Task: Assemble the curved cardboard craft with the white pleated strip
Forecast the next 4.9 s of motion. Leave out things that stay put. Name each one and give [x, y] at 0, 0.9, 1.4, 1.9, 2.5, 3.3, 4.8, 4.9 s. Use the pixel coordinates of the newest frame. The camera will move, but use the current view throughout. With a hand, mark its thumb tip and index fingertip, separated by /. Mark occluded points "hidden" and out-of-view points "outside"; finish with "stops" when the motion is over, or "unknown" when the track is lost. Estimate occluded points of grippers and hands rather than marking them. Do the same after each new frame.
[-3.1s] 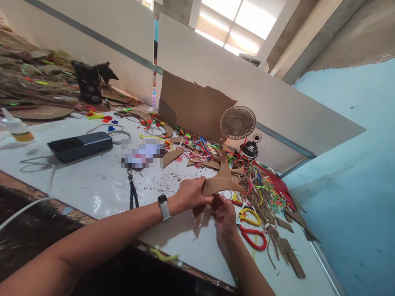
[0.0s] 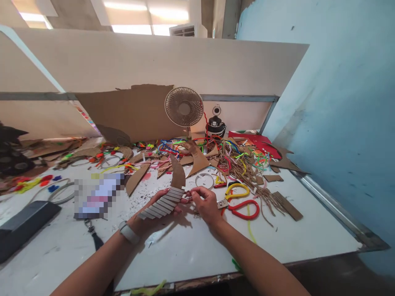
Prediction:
curved cardboard piece with white pleated strips: [175, 192] [171, 190] [171, 190] [175, 193] [176, 193] [177, 194] [182, 197] [182, 197]
left hand: [173, 196]/[184, 195] [166, 185]/[181, 192] [166, 185]/[182, 189] [170, 190]/[183, 191] [166, 189]/[186, 193] [167, 201]/[185, 208] [187, 210]/[190, 204] [188, 211]/[190, 203]
right hand: [193, 191]/[189, 194] [198, 186]/[197, 187] [202, 181]/[201, 187] [184, 196]/[181, 192] [186, 192]/[187, 193] [184, 192]/[182, 193] [181, 201]/[181, 190] [181, 200]/[181, 191]

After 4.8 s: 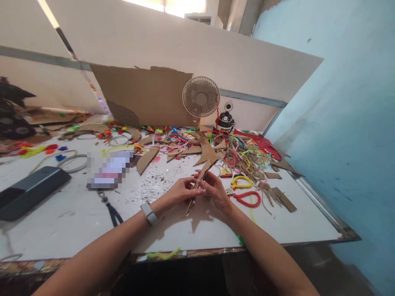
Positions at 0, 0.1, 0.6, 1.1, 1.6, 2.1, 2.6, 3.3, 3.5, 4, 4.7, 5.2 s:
curved cardboard piece with white pleated strips: [199, 179] [198, 179] [198, 177] [192, 169] [192, 170] [193, 170] [193, 169] [193, 169] [193, 169] [193, 175] [188, 172] [186, 170]
left hand: [204, 190]/[202, 187] [204, 191]/[203, 187] [203, 187]/[200, 182] [198, 180]/[190, 174] [198, 181]/[189, 173] [199, 182]/[189, 174] [199, 182]/[189, 175] [199, 182]/[190, 175] [199, 182]/[190, 176] [201, 183]/[194, 180] [181, 169]/[196, 185] [176, 168]/[191, 184]
right hand: [199, 181]/[198, 173] [200, 181]/[198, 174] [202, 178]/[200, 170] [201, 178]/[198, 175] [200, 178]/[198, 177] [201, 178]/[197, 177] [201, 178]/[197, 177] [201, 178]/[197, 178] [202, 178]/[198, 180] [203, 178]/[198, 178] [205, 175]/[201, 177] [206, 176]/[202, 177]

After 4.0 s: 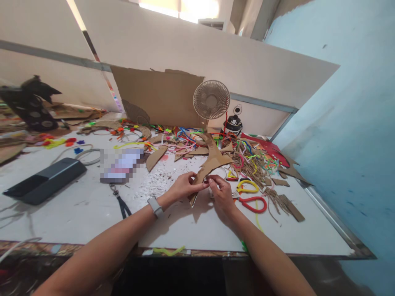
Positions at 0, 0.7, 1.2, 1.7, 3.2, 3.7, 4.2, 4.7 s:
curved cardboard piece with white pleated strips: [201, 176] [196, 172] [194, 171] [198, 172] [203, 174] [199, 169] stops
left hand: [208, 184]/[200, 181] [190, 169]/[203, 185] [184, 168]/[198, 185] [196, 171]/[206, 181] [205, 186]/[199, 179] [202, 181]/[193, 172] stops
right hand: [210, 179]/[206, 179] [212, 177]/[208, 178] [213, 178]/[209, 179] [217, 175]/[212, 176] [206, 179]/[207, 187] [206, 180]/[203, 178] stops

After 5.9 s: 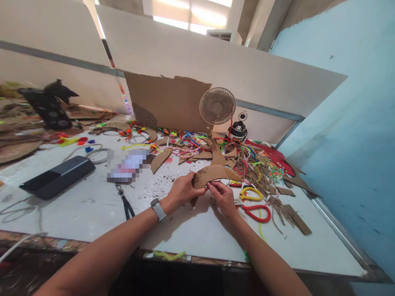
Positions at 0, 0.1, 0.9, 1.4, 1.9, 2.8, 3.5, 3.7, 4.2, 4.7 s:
curved cardboard piece with white pleated strips: [204, 175] [204, 175] [204, 175] [204, 175] [205, 183] [212, 173] [220, 173] [212, 175] [212, 174] [206, 179]
left hand: [206, 188]/[198, 179] [206, 187]/[198, 179] [206, 188]/[198, 178] [205, 188]/[198, 178] [210, 188]/[206, 191] [203, 180]/[212, 185] [208, 182]/[206, 184] [209, 182]/[210, 187] [208, 181]/[209, 189] [208, 181]/[209, 192]
right hand: [209, 186]/[207, 185] [210, 186]/[207, 184] [209, 187]/[208, 184] [210, 186]/[208, 185] [213, 187]/[209, 191] [218, 182]/[214, 180] [220, 183]/[218, 173] [220, 184]/[216, 171] [225, 184]/[216, 171] [214, 188]/[209, 177]

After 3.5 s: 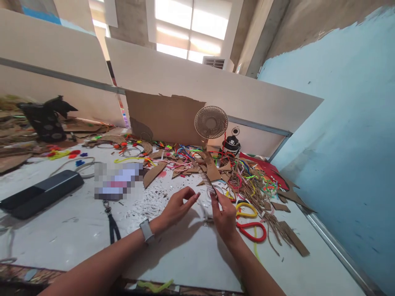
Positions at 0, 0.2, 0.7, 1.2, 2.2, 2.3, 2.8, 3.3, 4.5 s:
curved cardboard piece with white pleated strips: [212, 188] [204, 190] [204, 189] [198, 194] [197, 198] [196, 198] [199, 194] [204, 190] [203, 190]
left hand: [200, 197]/[198, 199] [200, 198]/[201, 203] [199, 196]/[201, 206] [199, 196]/[201, 208] [196, 193]/[202, 211] [196, 193]/[201, 211] [195, 195]/[199, 201] [195, 193]/[199, 199] [197, 194]/[199, 203]
right hand: [212, 198]/[210, 188] [212, 200]/[208, 186] [217, 200]/[208, 185] [206, 203]/[201, 192] [208, 207]/[200, 194] [207, 208]/[199, 195] [208, 204]/[202, 192] [214, 202]/[205, 188] [215, 202]/[205, 189]

